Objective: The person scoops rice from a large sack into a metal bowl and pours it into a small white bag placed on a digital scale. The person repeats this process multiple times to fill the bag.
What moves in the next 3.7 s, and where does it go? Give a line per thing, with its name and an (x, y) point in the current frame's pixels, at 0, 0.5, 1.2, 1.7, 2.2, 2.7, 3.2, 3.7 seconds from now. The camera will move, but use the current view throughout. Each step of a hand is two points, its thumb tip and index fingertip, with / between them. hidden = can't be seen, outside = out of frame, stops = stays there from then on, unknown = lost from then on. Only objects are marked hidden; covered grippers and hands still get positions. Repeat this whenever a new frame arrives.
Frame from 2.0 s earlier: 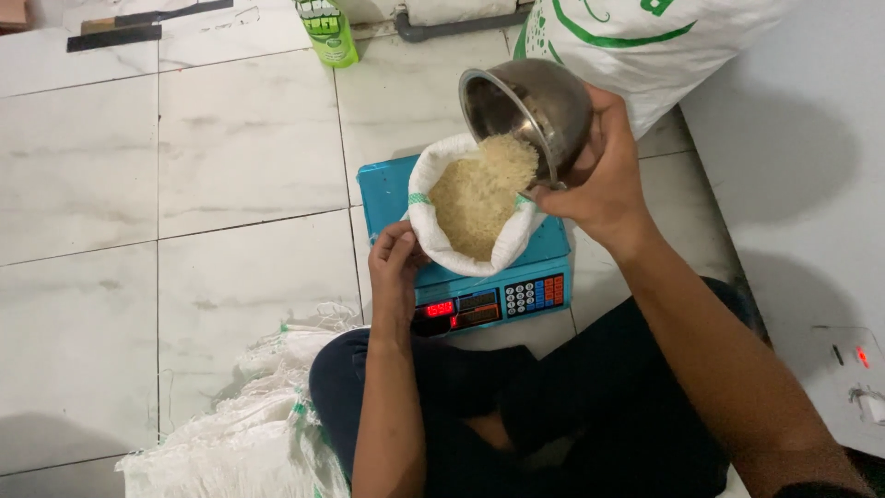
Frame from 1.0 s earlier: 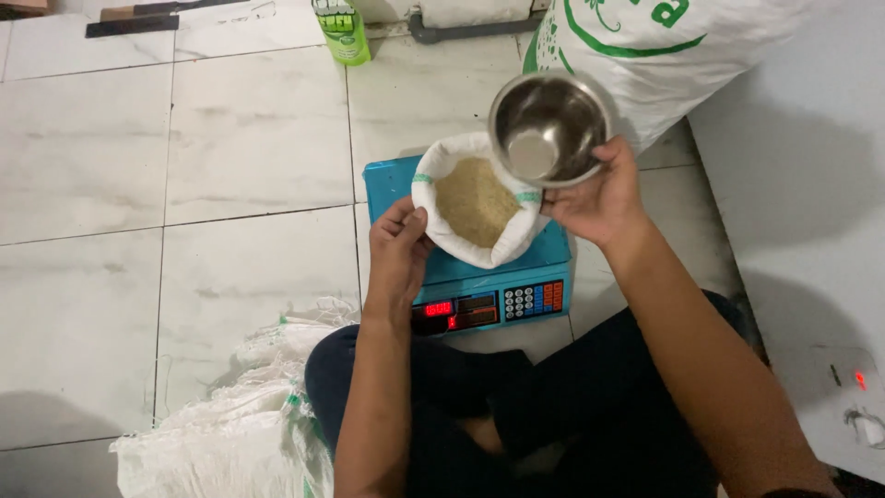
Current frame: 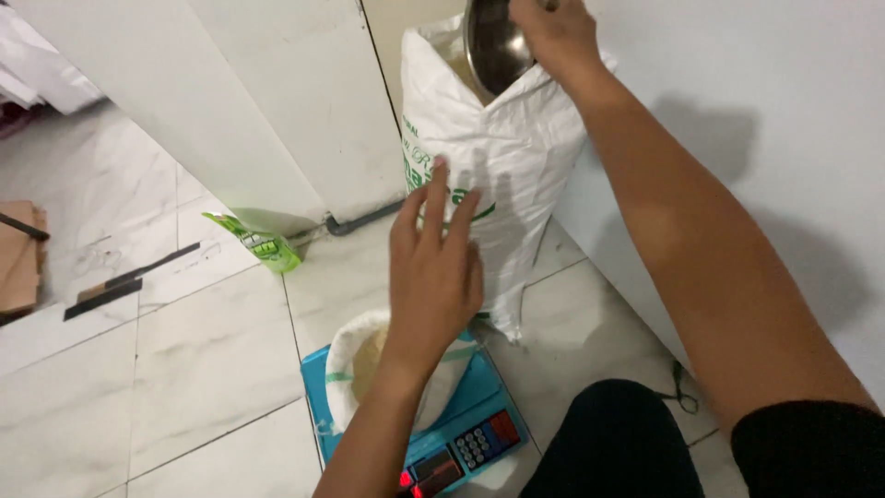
metal bowl: (498, 41) (491, 61) (497, 51) outside (457, 135) (383, 308) stops
left hand: (459, 243)/(478, 193) (484, 203)/(484, 141) (333, 349)/(327, 337) (339, 406)/(331, 394) (352, 407)/(351, 390) (341, 414)/(337, 395) (329, 410)/(339, 398) (332, 413)/(339, 401)
right hand: outside/(519, 13) (470, 68)/(525, 41) (537, 28)/(523, 51) outside (470, 108)/(438, 74) (403, 347)/(410, 281) (403, 356)/(417, 274) (397, 356)/(410, 271)

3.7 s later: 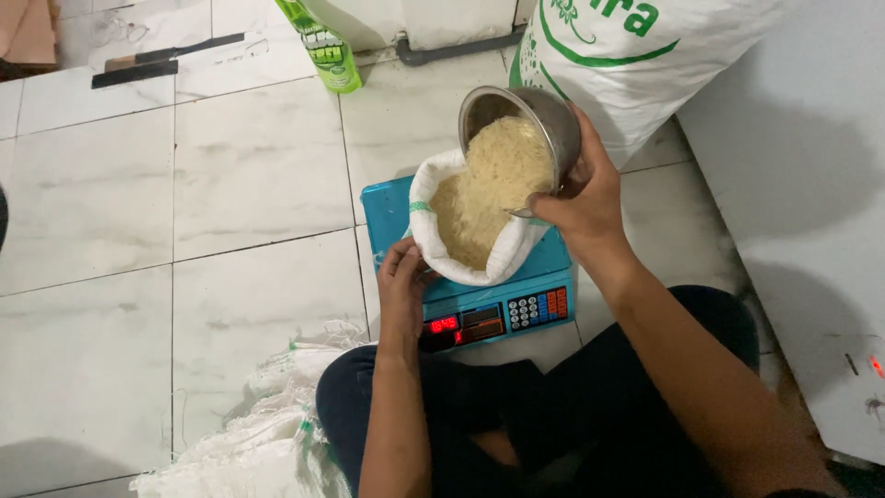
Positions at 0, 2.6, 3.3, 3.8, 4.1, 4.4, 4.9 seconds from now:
metal bowl: (520, 148) outside outside outside outside outside (534, 153)
left hand: (416, 249)/(420, 240) (700, 48)/outside (719, 19)/outside (384, 202)/(388, 196) (404, 241)/(410, 236) (431, 247)/(420, 231) (446, 247)/(426, 222)
right hand: (527, 202)/(574, 104) outside outside outside outside outside (550, 203)/(564, 133)

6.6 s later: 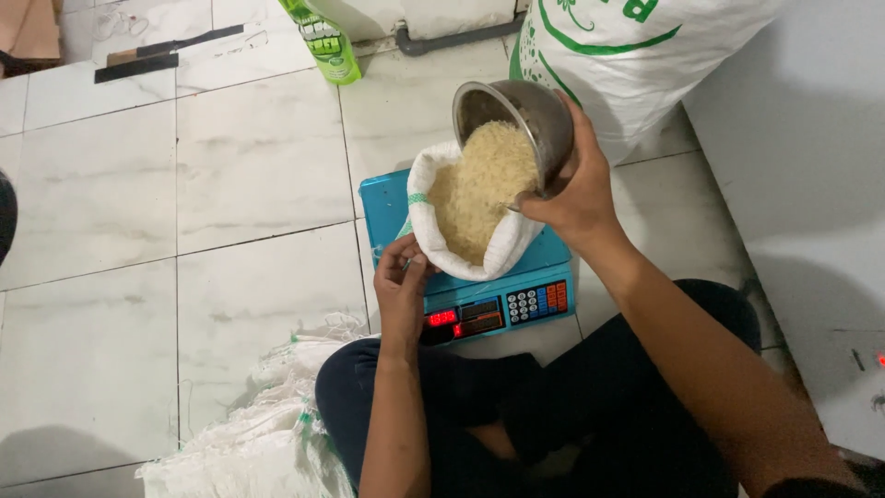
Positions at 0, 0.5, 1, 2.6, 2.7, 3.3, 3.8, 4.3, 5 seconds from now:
metal bowl: (513, 142) (515, 140) (513, 138) outside outside outside outside outside (526, 128)
right hand: (516, 193)/(556, 91) (520, 197)/(560, 83) (522, 196)/(555, 80) outside outside outside outside unknown

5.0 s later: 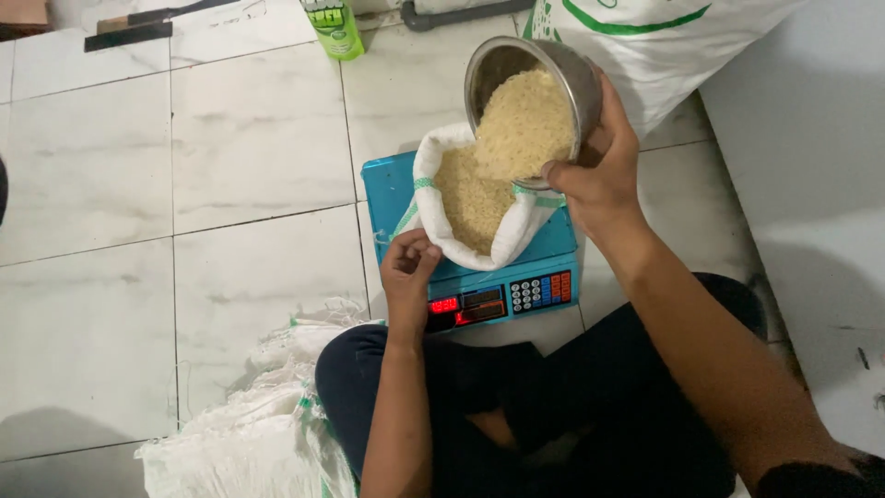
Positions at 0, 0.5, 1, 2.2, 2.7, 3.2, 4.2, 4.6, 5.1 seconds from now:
metal bowl: (532, 111) (536, 107) (534, 101) (550, 113) outside outside (510, 176) (526, 147) (525, 144)
left hand: (434, 245)/(429, 232) (433, 244)/(427, 233) (434, 245)/(429, 231) (428, 244)/(424, 231) (423, 248)/(423, 236) (439, 245)/(436, 248) (443, 236)/(444, 226) (416, 238)/(424, 231) (420, 237)/(427, 231)
right hand: (547, 164)/(585, 69) (547, 162)/(592, 60) (542, 158)/(591, 51) (616, 123)/(560, 104) outside unknown

